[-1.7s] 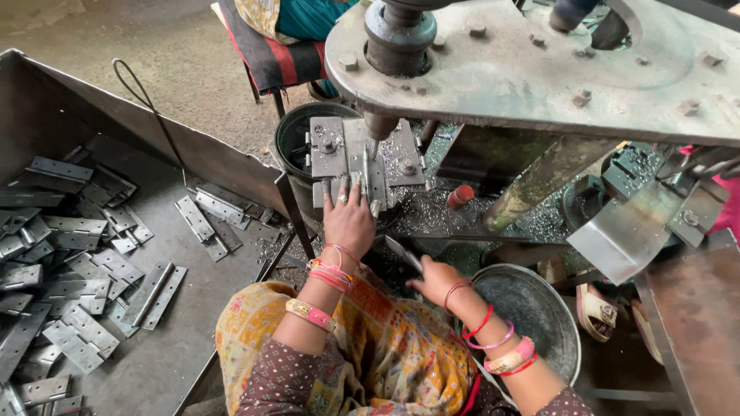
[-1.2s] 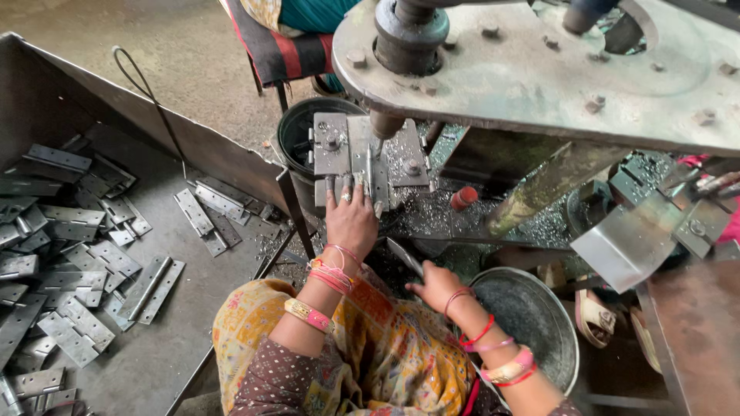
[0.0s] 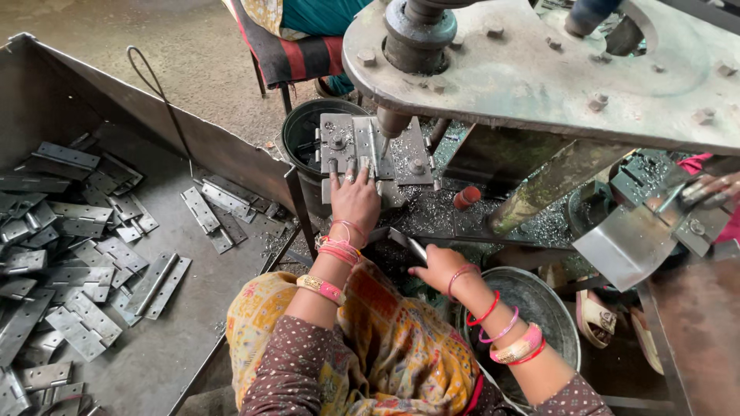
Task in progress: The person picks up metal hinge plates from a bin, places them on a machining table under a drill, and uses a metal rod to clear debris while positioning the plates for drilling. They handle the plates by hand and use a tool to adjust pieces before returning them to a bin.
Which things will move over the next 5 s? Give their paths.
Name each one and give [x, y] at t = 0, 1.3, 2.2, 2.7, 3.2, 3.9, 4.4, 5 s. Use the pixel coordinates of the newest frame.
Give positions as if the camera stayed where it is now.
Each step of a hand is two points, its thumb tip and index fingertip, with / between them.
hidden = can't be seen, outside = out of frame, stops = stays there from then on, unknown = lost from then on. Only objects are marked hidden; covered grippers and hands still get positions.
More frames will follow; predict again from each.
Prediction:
metal drill feed lever: [410, 245] [416, 263] [430, 249] [425, 257] [409, 252] [402, 254] [408, 261] [410, 265]
steel hinge plate: [372, 148] [373, 132] [366, 142] stops
steel hinge plate: [158, 285] [158, 285] [173, 263] [176, 284] [229, 226] [372, 212] [373, 187] [375, 189]
left hand: [371, 188]/[370, 181] [366, 172]/[364, 169] [171, 286]/[175, 295] [165, 315]/[160, 316] [221, 243]/[214, 239] [383, 233]/[363, 211] [376, 224]/[367, 208] [373, 221]/[369, 211]
right hand: [412, 270]/[433, 259] [419, 286]/[436, 277] [462, 226]/[440, 222] [508, 272]/[455, 262] [400, 270]/[406, 233] [401, 284]/[421, 261] [410, 302]/[428, 277] [409, 296]/[430, 282]

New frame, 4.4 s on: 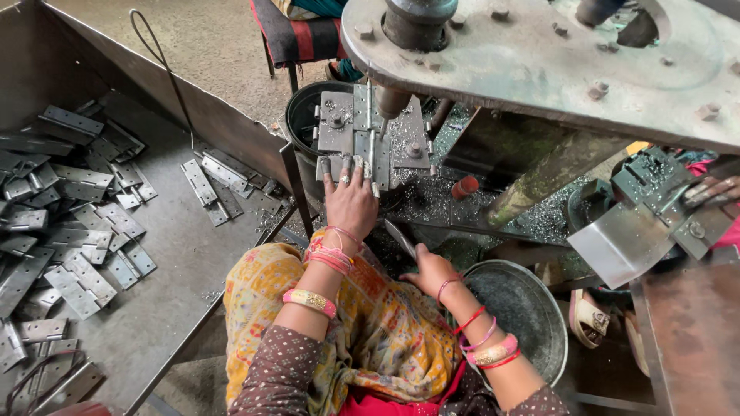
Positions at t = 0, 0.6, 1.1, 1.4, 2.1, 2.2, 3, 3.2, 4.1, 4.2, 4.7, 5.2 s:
steel hinge plate: [371, 158] [373, 160] [375, 142] [375, 143] [374, 134] [374, 129] [373, 118] [373, 115] [373, 148] [367, 173] [347, 169] [371, 164]
left hand: [372, 198]/[365, 183] [369, 196]/[367, 186] [372, 183]/[368, 169] [376, 182]/[369, 172] [375, 174]/[372, 166] [373, 176]/[371, 167] [365, 155]/[364, 152] [363, 154]/[363, 153] [362, 180]/[361, 177] [365, 174]/[365, 168] [364, 193]/[337, 175] [379, 183]/[366, 171]
right hand: [400, 279]/[420, 257] [400, 274]/[421, 262] [403, 271]/[423, 263] [405, 262]/[427, 257] [404, 270]/[424, 270] [402, 271]/[424, 264] [406, 265]/[425, 258] [407, 264]/[425, 254] [411, 223]/[442, 200] [412, 219]/[442, 196] [412, 222]/[441, 199] [399, 248]/[423, 220]

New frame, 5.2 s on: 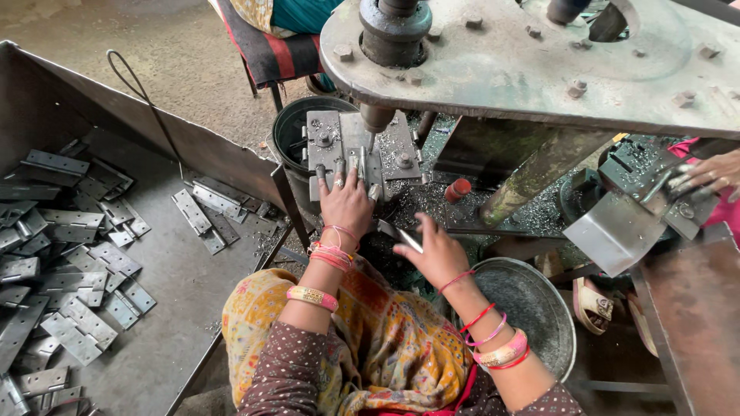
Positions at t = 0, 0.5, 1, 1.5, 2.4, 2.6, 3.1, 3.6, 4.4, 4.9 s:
steel hinge plate: [363, 171] [364, 168] [365, 162] [363, 152] [363, 136] [366, 132] [349, 128] stops
steel hinge plate: [192, 211] [192, 211] [192, 211] [192, 211] [192, 211] [192, 211] [192, 211] [174, 197] [214, 207] [240, 182]
left hand: [373, 188]/[359, 178] [369, 192]/[359, 181] [363, 189]/[360, 180] [361, 183]/[356, 172] [365, 176]/[363, 172] [364, 173]/[363, 168] [350, 176]/[348, 166] [199, 189]/[196, 193] [209, 223]/[194, 224] [231, 211]/[228, 198]
right hand: [400, 251]/[421, 220] [406, 265]/[424, 250] [409, 264]/[428, 254] [406, 272]/[427, 260] [408, 272]/[429, 263] [411, 254]/[435, 247] [416, 271]/[434, 263] [416, 267]/[439, 264] [412, 267]/[436, 265] [398, 268]/[422, 260]

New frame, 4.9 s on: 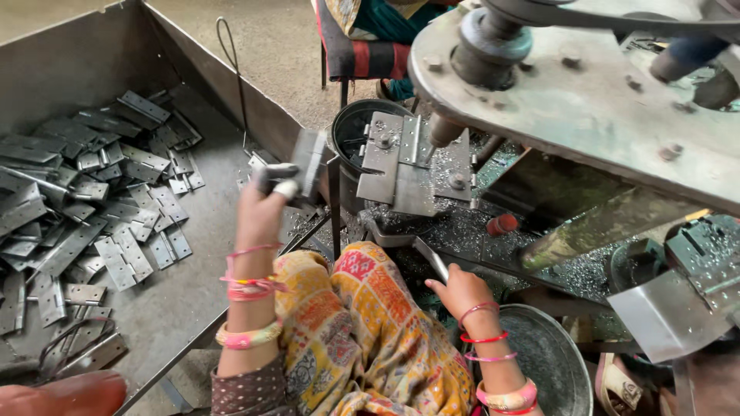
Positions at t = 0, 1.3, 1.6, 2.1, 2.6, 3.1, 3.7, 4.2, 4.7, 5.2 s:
metal drill feed lever: [432, 259] [424, 271] [427, 252] [426, 253] [428, 255] [430, 257] [430, 261] [423, 268] [424, 254] [448, 253]
steel hinge plate: [305, 162] [410, 182] [411, 180] [415, 163] [424, 157] [424, 157] [420, 144] [418, 142] [412, 145] [424, 205]
left hand: [291, 187]/[291, 174] [405, 213]/[400, 199] [406, 212]/[400, 201] [408, 194]/[402, 186] [445, 261]/[447, 246] [422, 221]/[416, 197] [405, 172]/[403, 175] [400, 168]/[398, 168] [399, 166]/[396, 166] [408, 227]/[411, 211]
right hand: [428, 282]/[453, 281] [422, 292]/[441, 292] [425, 278]/[446, 276] [423, 281]/[444, 275] [426, 293]/[434, 283] [423, 282]/[445, 279] [423, 290]/[446, 285] [418, 294]/[437, 293] [417, 279]/[440, 275] [454, 238]/[480, 226]

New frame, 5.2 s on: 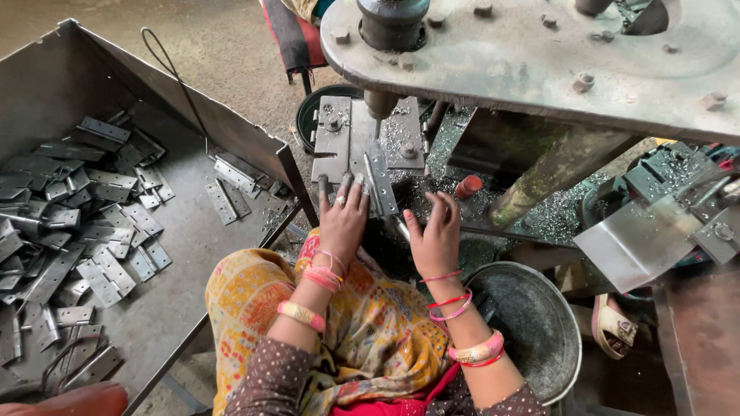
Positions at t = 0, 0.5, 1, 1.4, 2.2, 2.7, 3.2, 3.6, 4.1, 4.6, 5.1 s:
metal drill feed lever: [402, 229] [392, 229] [394, 227] [398, 254] [395, 236] [395, 233] [398, 233] [397, 244] [406, 249] [442, 254] [423, 256]
steel hinge plate: [372, 185] [331, 169] [359, 168] [366, 168] [367, 156] [364, 152] [367, 148] [368, 137] [367, 124] [363, 135] [363, 135]
steel hinge plate: [105, 276] [105, 276] [105, 276] [105, 276] [105, 276] [105, 276] [105, 276] [105, 276] [105, 276] [105, 276] [98, 295]
left hand: [364, 210]/[365, 194] [359, 172]/[361, 159] [367, 192]/[355, 179] [369, 190]/[361, 183] [366, 183]/[361, 178] [366, 181]/[360, 176] [369, 178]/[363, 169] [371, 177]/[367, 168] [371, 163]/[370, 162] [171, 247]/[167, 245] [133, 283]/[120, 275]
right hand: [406, 213]/[430, 197] [403, 220]/[425, 205] [395, 235]/[411, 218] [394, 276]/[414, 260] [395, 266]/[417, 252] [396, 264]/[417, 250] [401, 262]/[421, 251] [397, 277]/[417, 264] [406, 279]/[425, 273] [424, 264]/[443, 261] [415, 267]/[431, 261]

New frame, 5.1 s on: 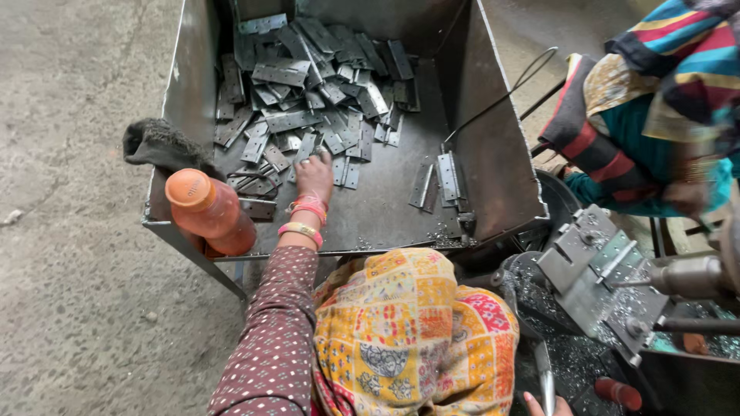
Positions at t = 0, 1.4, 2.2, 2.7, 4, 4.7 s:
metal drill feed lever: [545, 376] [551, 343] [553, 343] [534, 355] [533, 345] [557, 338]
steel hinge plate: [310, 156] [606, 294] [610, 283] [614, 278] [632, 258] [632, 257]
left hand: [322, 165]/[320, 151] [573, 314]/[567, 286] [580, 284]/[576, 275] [582, 282]/[579, 273] stops
right hand: [531, 378]/[544, 385] [532, 360]/[556, 374] [533, 359]/[557, 374] [518, 367]/[534, 380] [511, 369]/[534, 379] [558, 350]/[579, 359]

